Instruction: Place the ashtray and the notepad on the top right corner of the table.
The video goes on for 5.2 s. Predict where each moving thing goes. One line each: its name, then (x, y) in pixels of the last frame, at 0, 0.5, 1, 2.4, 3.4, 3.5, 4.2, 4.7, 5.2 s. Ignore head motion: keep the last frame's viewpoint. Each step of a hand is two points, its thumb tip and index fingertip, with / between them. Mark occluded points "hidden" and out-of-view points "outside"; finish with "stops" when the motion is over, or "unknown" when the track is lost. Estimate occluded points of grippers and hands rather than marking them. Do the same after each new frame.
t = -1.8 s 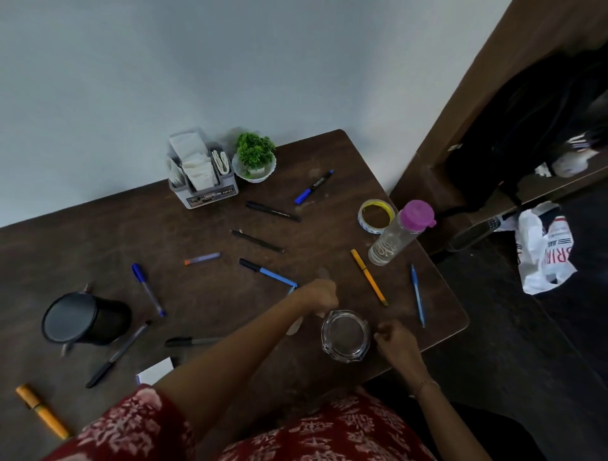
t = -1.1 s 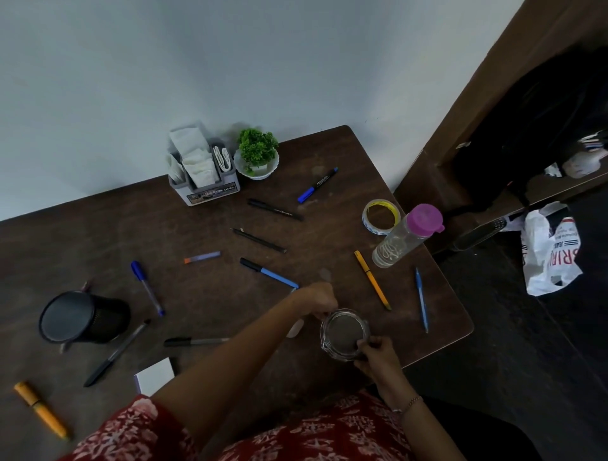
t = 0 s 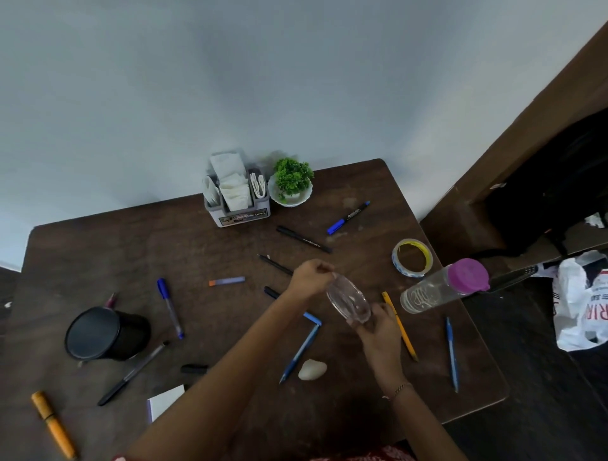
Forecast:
clear glass ashtray: (348, 298) (342, 228) (341, 195) (332, 185) stops
white notepad with purple edge: (165, 402) (165, 402) (165, 402) (165, 402) (165, 402) (165, 402) (165, 402) (170, 417) (176, 366)
left hand: (332, 274)/(333, 270) (330, 227)/(320, 225) (336, 204)/(323, 196) (326, 202)/(325, 200) (231, 275)/(238, 262) (203, 295)/(210, 280) (136, 417)/(146, 421) (144, 422)/(147, 423) (144, 389)/(150, 371)
right hand: (349, 320)/(356, 314) (363, 243)/(358, 229) (354, 196)/(362, 189) (353, 172)/(352, 167) (265, 265)/(260, 249) (235, 293)/(227, 275) (180, 395)/(178, 405) (178, 407)/(175, 407) (176, 380)/(177, 356)

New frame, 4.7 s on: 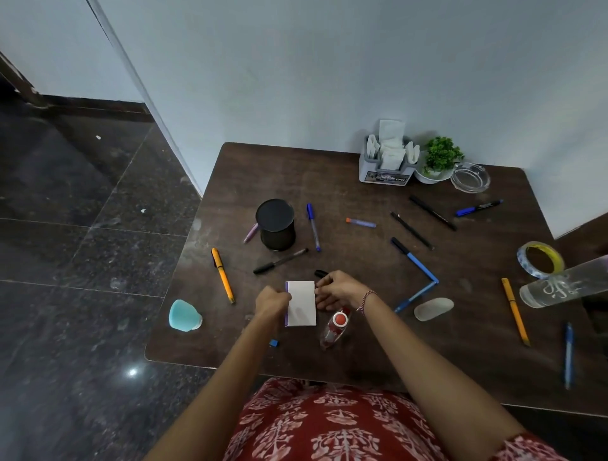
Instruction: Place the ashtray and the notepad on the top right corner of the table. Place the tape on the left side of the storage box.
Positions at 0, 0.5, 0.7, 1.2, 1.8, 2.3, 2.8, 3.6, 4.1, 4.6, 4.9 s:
white notepad with purple edge: (300, 303) (320, 265) (339, 247) (419, 220) (502, 182) (535, 168) (522, 179) (511, 181) stops
left hand: (286, 296)/(283, 300) (299, 268)/(301, 260) (325, 251)/(320, 245) (410, 218)/(406, 222) (493, 181)/(482, 178) (511, 174)/(508, 170) (509, 184)/(503, 184) (508, 186)/(517, 184) (519, 219)/(527, 219) (520, 251)/(529, 255) (527, 244)/(535, 250)
right hand: (318, 293)/(319, 290) (328, 269)/(329, 255) (350, 252)/(355, 238) (433, 222)/(436, 214) (526, 188)/(530, 184) (566, 167)/(569, 155) (546, 177)/(548, 171) (528, 182)/(531, 176) (557, 212)/(554, 208) (569, 262)/(561, 262) (570, 256)/(564, 253)

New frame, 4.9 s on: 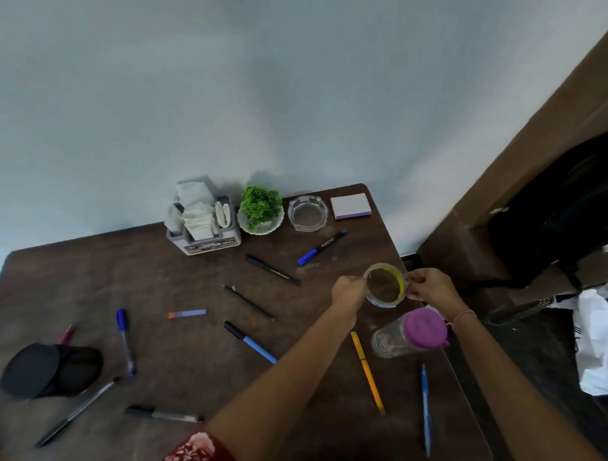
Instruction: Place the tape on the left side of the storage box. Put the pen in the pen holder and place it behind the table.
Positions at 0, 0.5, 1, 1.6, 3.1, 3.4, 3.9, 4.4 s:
tape roll with yellow core: (384, 285) (353, 247) (264, 242) (154, 262) (160, 249) (161, 247) stops
left hand: (364, 286)/(372, 291) (324, 257)/(330, 255) (231, 255)/(233, 251) (135, 281)/(119, 278) (133, 261)/(139, 256) (138, 257)/(143, 253) (143, 252)/(146, 249) (66, 272)/(67, 261)
right hand: (408, 287)/(406, 281) (385, 243)/(379, 234) (291, 239)/(286, 226) (181, 255)/(177, 244) (168, 278)/(160, 262) (173, 271)/(161, 253) (175, 267)/(159, 245) (102, 290)/(105, 281)

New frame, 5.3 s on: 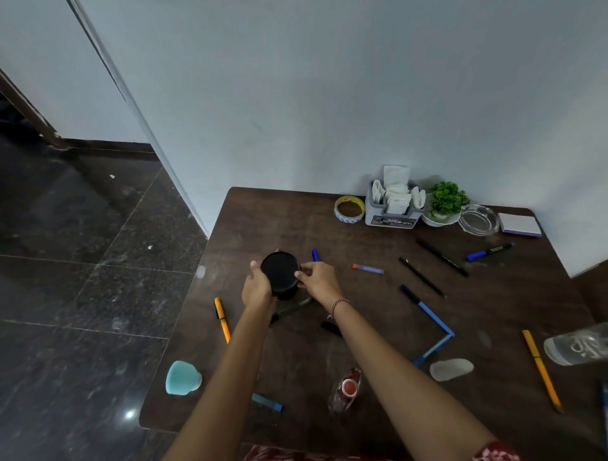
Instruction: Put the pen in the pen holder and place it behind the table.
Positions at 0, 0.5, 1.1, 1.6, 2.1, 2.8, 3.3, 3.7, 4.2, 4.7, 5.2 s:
black mesh pen holder: (280, 274) (334, 260) (390, 290) (392, 299) (397, 300) stops
clear pen with black cap: (333, 329) (333, 329) (333, 329) (333, 329) (333, 329) (347, 337) (345, 321) (354, 292) (390, 262) (395, 281) (388, 283)
left hand: (249, 261)/(259, 276) (313, 261)/(310, 267) (368, 298)/(363, 276) (366, 301)/(370, 284) (344, 298)/(352, 290) (332, 331)/(338, 322) (329, 314)/(336, 305) (348, 288)/(352, 267) (391, 251)/(395, 236) (403, 265)/(396, 256) (392, 266)/(385, 261)
right hand: (297, 274)/(299, 269) (357, 258)/(356, 272) (407, 308)/(411, 284) (401, 322)/(412, 296) (414, 283)/(407, 270) (369, 346)/(365, 338) (360, 329)/(362, 324) (372, 316)/(370, 307) (395, 275)/(401, 255) (397, 272)/(398, 267) (392, 279)/(396, 272)

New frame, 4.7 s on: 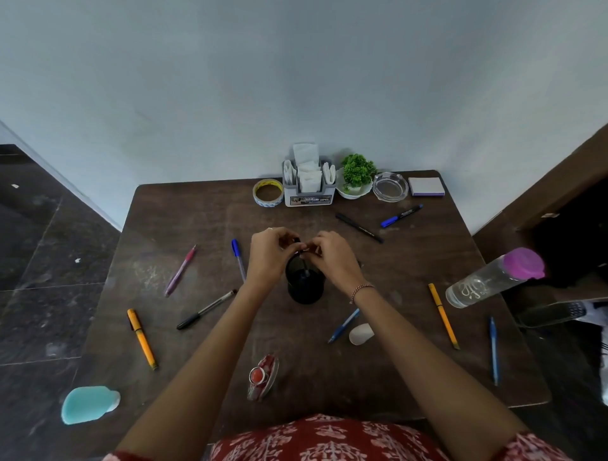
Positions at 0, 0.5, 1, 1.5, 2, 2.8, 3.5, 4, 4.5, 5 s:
slim translucent blue pen: (344, 325) (344, 325) (344, 325) (344, 325) (356, 325) (329, 268) (307, 285) (298, 281) (297, 275) (297, 270)
left hand: (304, 245)/(297, 238) (298, 247)/(293, 243) (310, 260)/(309, 258) (320, 321)/(321, 318) (329, 331)/(324, 327) (316, 252)/(312, 248) (303, 266)/(299, 263) (286, 262)/(285, 258) (328, 255)/(327, 264) (346, 280)/(355, 283)
right hand: (301, 252)/(304, 246) (301, 259)/(306, 251) (332, 270)/(333, 266) (357, 309)/(353, 301) (357, 310)/(353, 302) (324, 270)/(325, 260) (303, 275)/(305, 265) (301, 270)/(299, 264) (354, 250)/(354, 248) (368, 279)/(360, 280)

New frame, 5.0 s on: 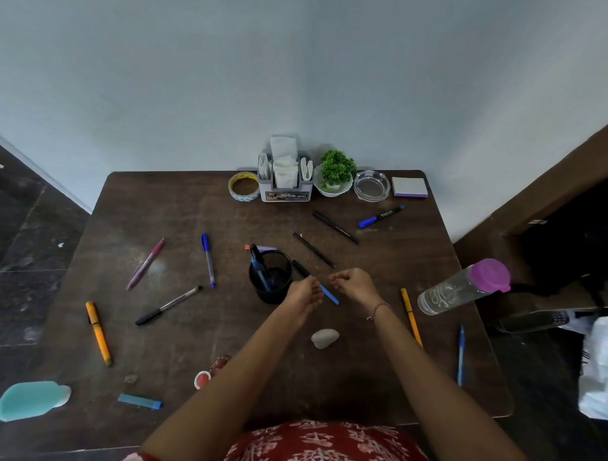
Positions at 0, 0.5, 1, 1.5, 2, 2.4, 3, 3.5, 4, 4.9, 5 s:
blue pen with black cap: (317, 283) (321, 277) (326, 281) (309, 263) (265, 266) (261, 274) (262, 278) (271, 269) stops
left hand: (314, 282)/(323, 286) (313, 288)/(318, 288) (321, 293)/(322, 292) (309, 269)/(307, 266) (269, 268)/(268, 259) (265, 279)/(265, 271) (254, 275)/(256, 268) (224, 268)/(223, 262) (197, 266)/(203, 263) (191, 266)/(199, 264) (194, 265)/(204, 263)
right hand: (338, 282)/(331, 282) (331, 287)/(326, 282) (329, 298)/(327, 286) (312, 277)/(314, 264) (275, 270)/(274, 260) (274, 278)/(269, 271) (272, 277)/(270, 260) (270, 264)/(265, 250) (215, 266)/(212, 254) (216, 264)/(215, 261) (217, 263)/(212, 262)

